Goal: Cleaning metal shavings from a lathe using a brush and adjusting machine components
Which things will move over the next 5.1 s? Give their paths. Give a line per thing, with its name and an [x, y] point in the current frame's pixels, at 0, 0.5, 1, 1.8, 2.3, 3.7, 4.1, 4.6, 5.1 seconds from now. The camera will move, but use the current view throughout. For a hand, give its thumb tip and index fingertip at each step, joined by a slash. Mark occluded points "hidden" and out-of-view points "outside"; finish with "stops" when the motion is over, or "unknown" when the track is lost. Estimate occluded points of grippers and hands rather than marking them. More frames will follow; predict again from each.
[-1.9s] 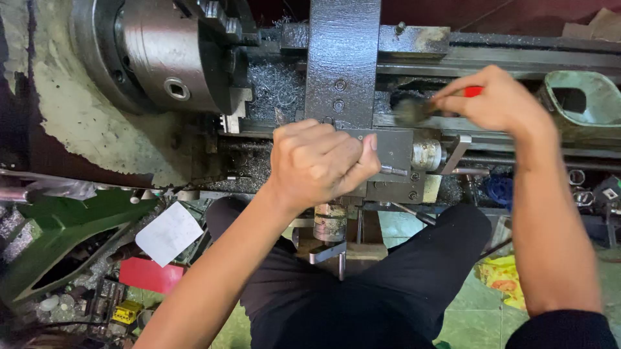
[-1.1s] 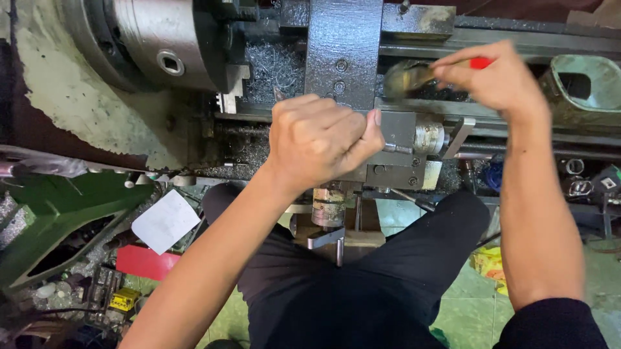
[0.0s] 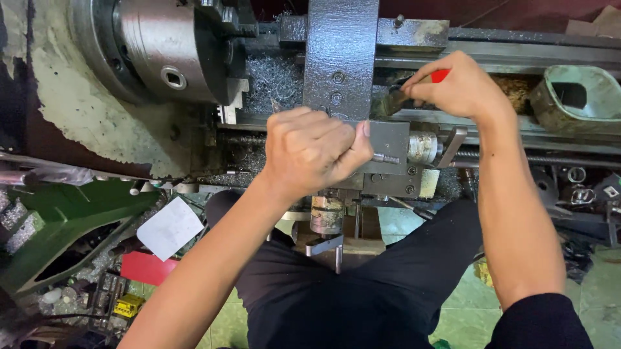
red-handled paintbrush: [409, 91] [449, 34] [438, 39] [479, 22] [474, 4] hidden [409, 8] [400, 87] [408, 93]
left hand: [364, 121]/[336, 157] [363, 122]/[331, 159] [364, 119]/[331, 157] [363, 121]/[337, 157] [364, 121]/[337, 157] [361, 122]/[345, 154] stops
right hand: [410, 90]/[406, 93] [454, 33]/[449, 26] [439, 40]/[435, 33] [486, 19]/[484, 8] outside unknown

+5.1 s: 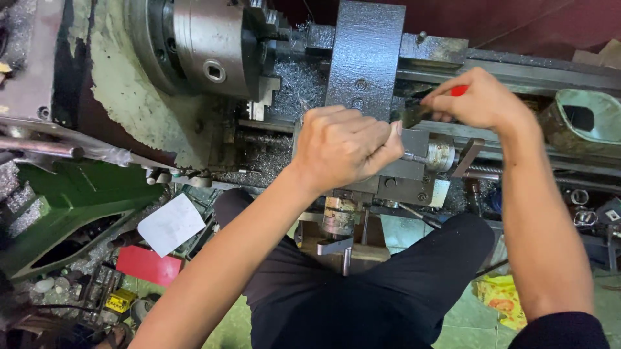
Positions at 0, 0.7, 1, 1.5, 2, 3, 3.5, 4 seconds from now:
red-handled paintbrush: [428, 105] [472, 109] [452, 112] [456, 114] [458, 104] [453, 53] [423, 69] [426, 29]
right hand: [428, 102]/[428, 108] [475, 100]/[470, 103] [468, 109]/[454, 111] [470, 112]/[460, 112] [472, 99]/[466, 101] [466, 50]/[456, 46] [428, 68]/[423, 67] [432, 23]/[428, 18]

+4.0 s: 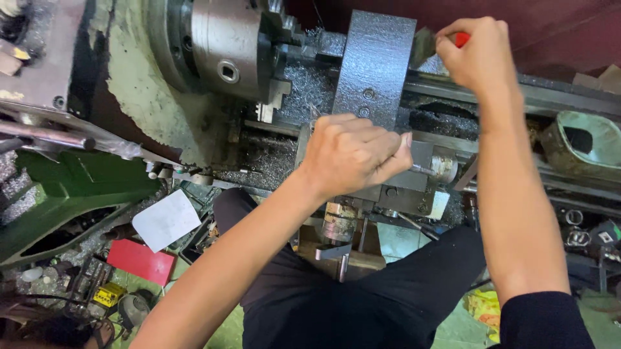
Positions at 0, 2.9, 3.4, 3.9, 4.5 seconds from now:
red-handled paintbrush: [438, 44] [332, 45] [340, 73] [326, 80] [339, 66]
right hand: [444, 39]/[440, 34] [338, 45]/[335, 53] [344, 69]/[344, 71] [322, 80]/[323, 80] [349, 62]/[343, 65]

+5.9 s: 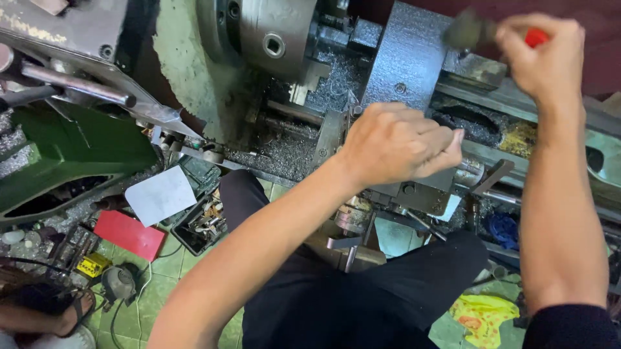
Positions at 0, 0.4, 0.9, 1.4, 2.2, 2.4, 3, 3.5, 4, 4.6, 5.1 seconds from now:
red-handled paintbrush: [495, 34] [486, 27] outside [490, 10] [494, 74] [509, 53] [405, 11] outside outside outside outside
right hand: [502, 33]/[498, 29] [495, 17]/[489, 19] outside [498, 7]/[490, 11] [506, 74]/[506, 73] [516, 54]/[514, 51] [406, 10]/[410, 8] outside outside outside outside

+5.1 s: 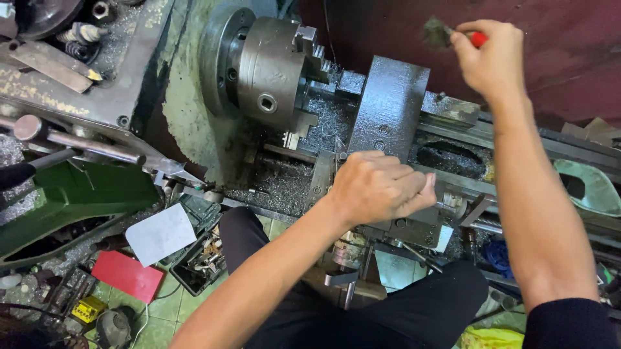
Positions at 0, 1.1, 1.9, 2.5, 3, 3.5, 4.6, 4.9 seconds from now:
red-handled paintbrush: [454, 37] [472, 87] [450, 96] [449, 93] [451, 95] [466, 102] [501, 94] [449, 103]
right hand: [452, 39]/[452, 36] [477, 87]/[476, 86] [453, 95]/[452, 91] [452, 95]/[449, 93] [453, 95]/[452, 92] [480, 103]/[470, 104] [510, 95]/[506, 91] [455, 106]/[451, 104]

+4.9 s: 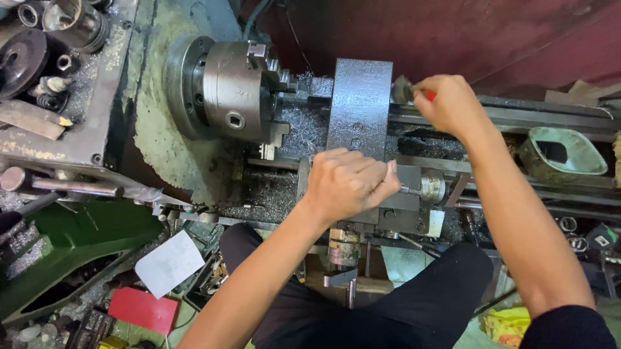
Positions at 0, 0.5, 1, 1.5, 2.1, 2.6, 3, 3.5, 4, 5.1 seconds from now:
red-handled paintbrush: [413, 92] [411, 91] [415, 95] [439, 115] [421, 117] [430, 141] [497, 153] [496, 150] [492, 146] [488, 163]
right hand: [418, 95]/[416, 94] [415, 90]/[412, 90] [422, 93]/[420, 93] [437, 114]/[439, 112] [426, 123]/[426, 120] [438, 136]/[435, 141] [499, 153]/[508, 159] [489, 154]/[498, 160] [487, 149]/[498, 154] [493, 156]/[487, 166]

